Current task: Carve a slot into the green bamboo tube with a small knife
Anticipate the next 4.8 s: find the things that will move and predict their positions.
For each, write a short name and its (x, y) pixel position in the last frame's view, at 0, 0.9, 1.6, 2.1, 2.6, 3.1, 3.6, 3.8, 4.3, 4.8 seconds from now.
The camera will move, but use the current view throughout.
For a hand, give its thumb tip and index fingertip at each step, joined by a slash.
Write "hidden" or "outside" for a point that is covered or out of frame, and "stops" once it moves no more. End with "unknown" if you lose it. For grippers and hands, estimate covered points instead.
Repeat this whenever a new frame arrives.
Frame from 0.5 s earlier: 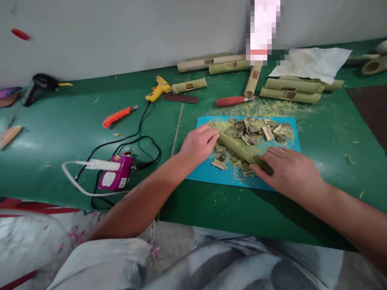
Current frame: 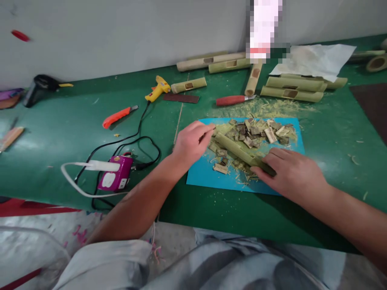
small thin carving knife: (203, 136) (210, 141) hidden hidden (209, 139) hidden hidden hidden hidden hidden
left hand: (213, 133)/(216, 130) (217, 137)/(220, 134) (221, 139)/(224, 136) (221, 139)/(224, 137) (216, 135)/(220, 131) (221, 137)/(224, 135) (223, 137)/(226, 134) (223, 137)/(227, 134) (223, 138)/(226, 135) (227, 142)/(230, 139)
right hand: (255, 166)/(269, 170) (256, 165)/(265, 168) (256, 167)/(264, 169) (255, 168)/(263, 169) (257, 165)/(263, 164) (255, 166)/(261, 166) stops

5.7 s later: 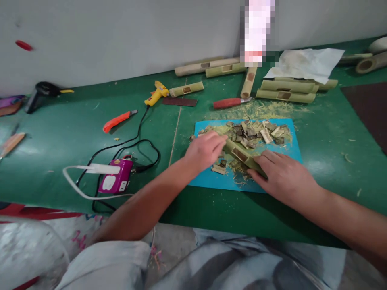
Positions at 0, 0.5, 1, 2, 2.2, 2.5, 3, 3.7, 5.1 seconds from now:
left hand: (226, 144)/(229, 140) (222, 142)/(225, 138) (222, 142)/(225, 138) (217, 137)/(221, 134) (216, 137)/(220, 133) (216, 138)/(219, 134) (218, 141)/(223, 137) (215, 140)/(221, 135) (216, 138)/(221, 134)

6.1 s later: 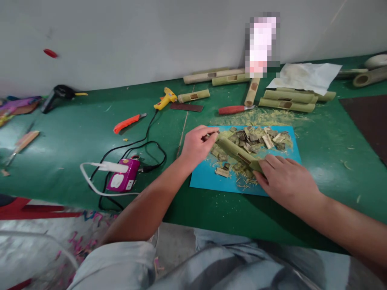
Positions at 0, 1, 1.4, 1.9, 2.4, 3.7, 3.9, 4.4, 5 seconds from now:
green bamboo tube with slot: (241, 155) (255, 153) (254, 155) (251, 155) stops
small thin carving knife: (206, 137) (213, 148) (213, 151) (214, 158) hidden (218, 150) (214, 153) (219, 151) hidden
left hand: (215, 134)/(219, 131) (220, 149)/(224, 147) (222, 153)/(226, 151) (223, 157)/(229, 155) (226, 155)/(231, 155) (227, 152)/(230, 153) (226, 152)/(230, 153) (227, 153)/(230, 154) (224, 155)/(230, 154)
right hand: (257, 169)/(264, 172) (278, 159)/(273, 152) (264, 161)/(260, 152) (260, 159)/(256, 152) (257, 154)/(258, 153) stops

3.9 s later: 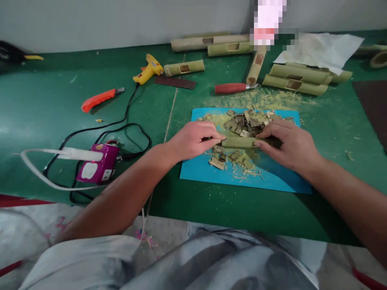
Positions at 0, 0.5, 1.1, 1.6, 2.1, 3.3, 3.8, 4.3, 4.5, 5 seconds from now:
small thin carving knife: (209, 139) (215, 136) hidden hidden hidden (213, 133) (214, 145) (213, 146) (220, 143) (211, 149)
left hand: (224, 137)/(228, 139) (224, 138)/(228, 139) (222, 141)/(227, 139) (222, 141)/(227, 140) (222, 141)/(228, 140) (224, 136)/(229, 133) (226, 147)/(230, 146) stops

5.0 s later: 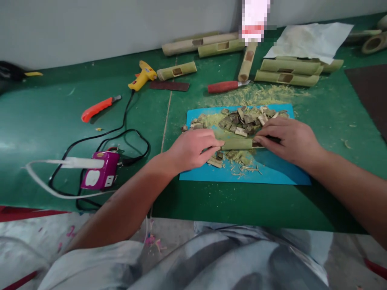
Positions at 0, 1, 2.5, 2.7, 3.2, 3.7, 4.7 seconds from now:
green bamboo tube with slot: (250, 143) (252, 142) (242, 145) stops
left hand: (224, 145)/(227, 145) (229, 144)/(230, 142) (220, 131)/(223, 129) (217, 130)/(221, 128) (216, 130)/(219, 128) (221, 130)/(223, 129) (219, 131)/(222, 129)
right hand: (258, 137)/(256, 141) (260, 136)/(258, 138) (253, 157)/(264, 159) stops

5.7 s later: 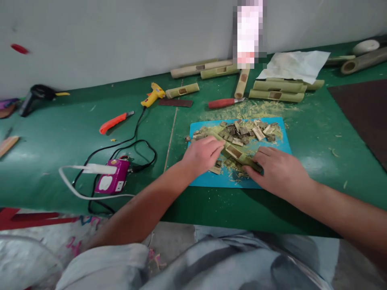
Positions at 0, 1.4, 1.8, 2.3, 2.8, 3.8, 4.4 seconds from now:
left hand: (217, 140)/(220, 139) (222, 142)/(225, 139) (223, 145)/(226, 141) (214, 136)/(218, 133) (214, 136)/(217, 133) (218, 140)/(221, 137) (220, 143)/(224, 139)

